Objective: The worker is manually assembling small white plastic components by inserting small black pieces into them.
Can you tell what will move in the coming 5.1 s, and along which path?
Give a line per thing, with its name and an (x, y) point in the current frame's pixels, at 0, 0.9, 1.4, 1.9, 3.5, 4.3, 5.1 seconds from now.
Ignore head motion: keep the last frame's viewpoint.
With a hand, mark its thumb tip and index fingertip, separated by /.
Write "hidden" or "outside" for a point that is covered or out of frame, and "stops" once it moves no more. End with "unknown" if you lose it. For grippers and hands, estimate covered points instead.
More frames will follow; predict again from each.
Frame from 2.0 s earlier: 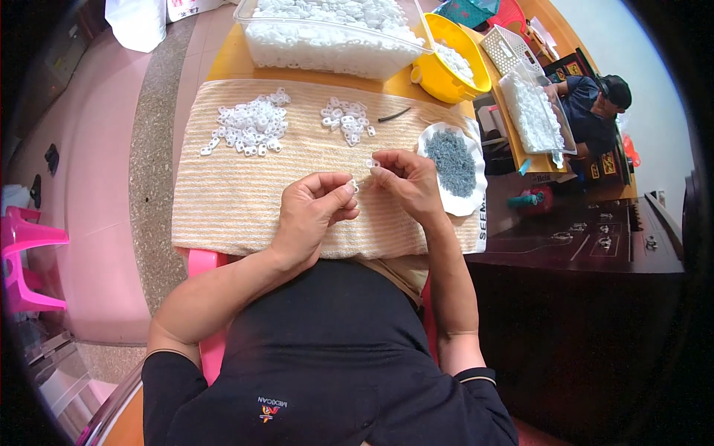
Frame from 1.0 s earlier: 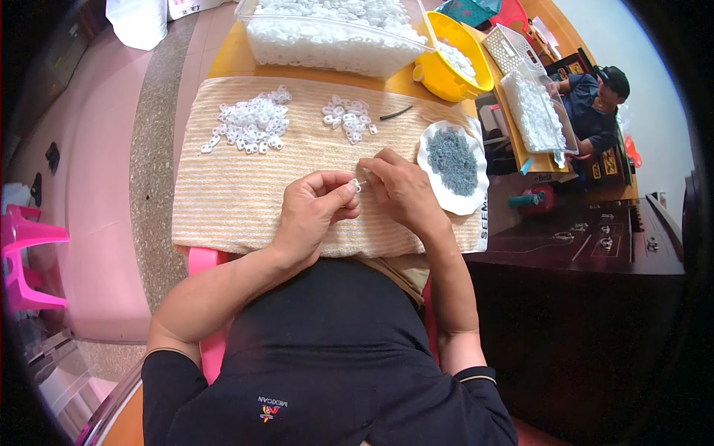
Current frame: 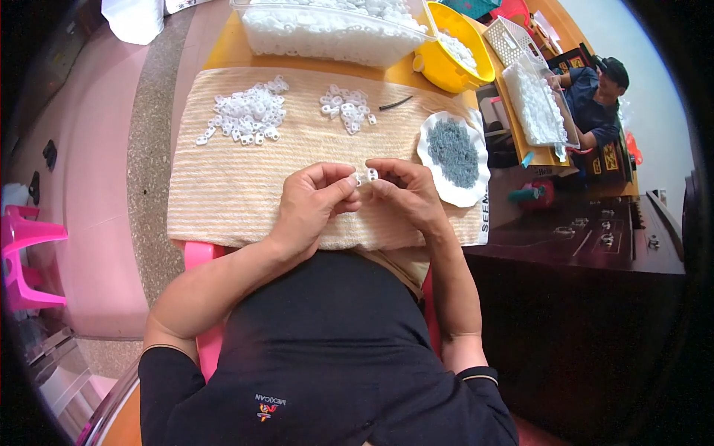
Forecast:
small white two-hole plastic piece: (371, 174) (374, 180) (374, 182) (374, 182) (369, 188) stops
right hand: (374, 185)/(367, 166) (377, 188)/(368, 170) (375, 191)/(368, 171) (376, 190)/(367, 170) (373, 196)/(364, 176) stops

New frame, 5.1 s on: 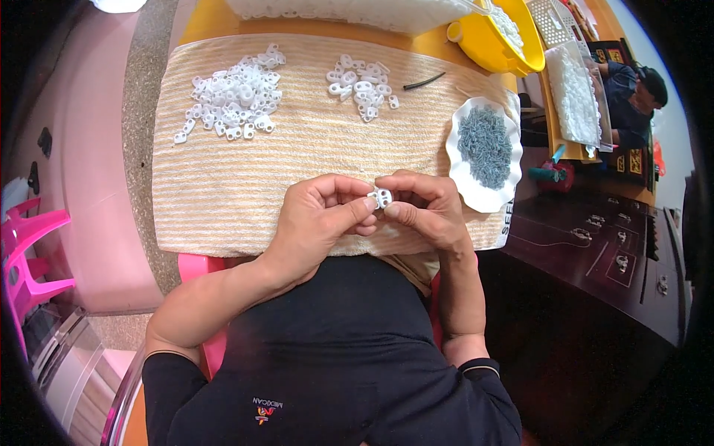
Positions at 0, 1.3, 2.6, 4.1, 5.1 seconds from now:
small white plastic shell half: (375, 198) (382, 203) (389, 214) (378, 186) (366, 181)
small white two-hole plastic piece: (384, 197) (389, 203) (391, 214) (380, 188) (368, 182)
left hand: (371, 201)/(372, 193) (376, 201)/(375, 197) (380, 210)/(375, 211) (362, 175)/(372, 181) (353, 181)/(358, 177)
right hand: (389, 210)/(378, 183) (393, 214)/(379, 187) (388, 226)/(378, 198) (374, 205)/(381, 172) (373, 193)/(380, 163)

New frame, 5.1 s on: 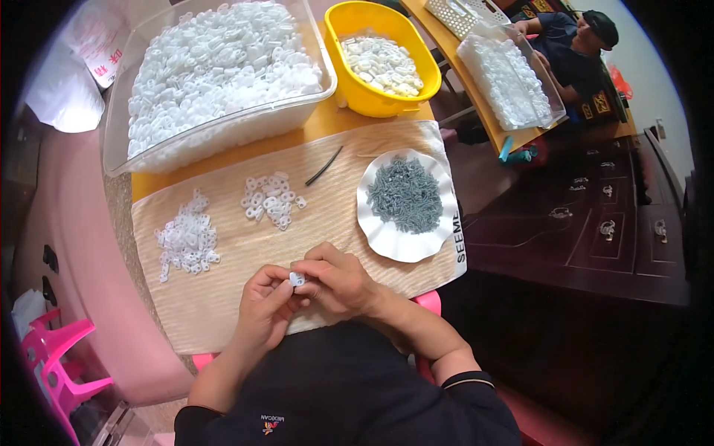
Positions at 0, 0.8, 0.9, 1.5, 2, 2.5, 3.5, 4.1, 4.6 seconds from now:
small white plastic shell half: (296, 279) (474, 123) (458, 70) hidden hidden hidden hidden hidden hidden
small white two-hole plastic piece: (298, 279) (476, 123) (459, 70) hidden hidden hidden hidden hidden hidden
small white plastic shell half: (300, 202) (300, 202) (300, 202) (300, 202) (302, 199) (304, 198) (293, 290) (296, 293) (299, 293)
left hand: (286, 282)/(290, 276) (287, 285)/(292, 278) (285, 284)/(290, 277) (290, 283)/(293, 275) (290, 285)/(292, 278) (291, 283)/(294, 276) (291, 280)/(294, 266) (293, 288)/(298, 275) (298, 292)/(303, 276)
right hand: (305, 285)/(299, 264) (461, 133)/(474, 111) (449, 86)/(460, 72) (378, 143)/(379, 133) (312, 199)/(315, 189) (311, 202)/(313, 192) (300, 289)/(296, 277) (306, 280)/(304, 271) (312, 273)/(313, 266)

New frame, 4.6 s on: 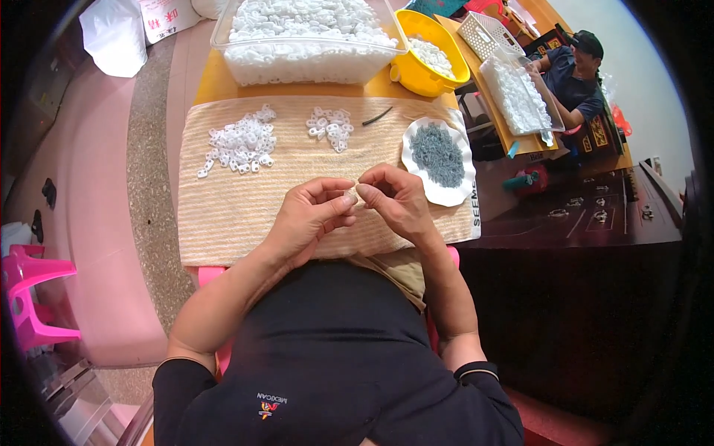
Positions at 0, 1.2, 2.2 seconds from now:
right hand: (361, 189)/(361, 186) (350, 150)/(351, 145) (357, 144)/(356, 139)

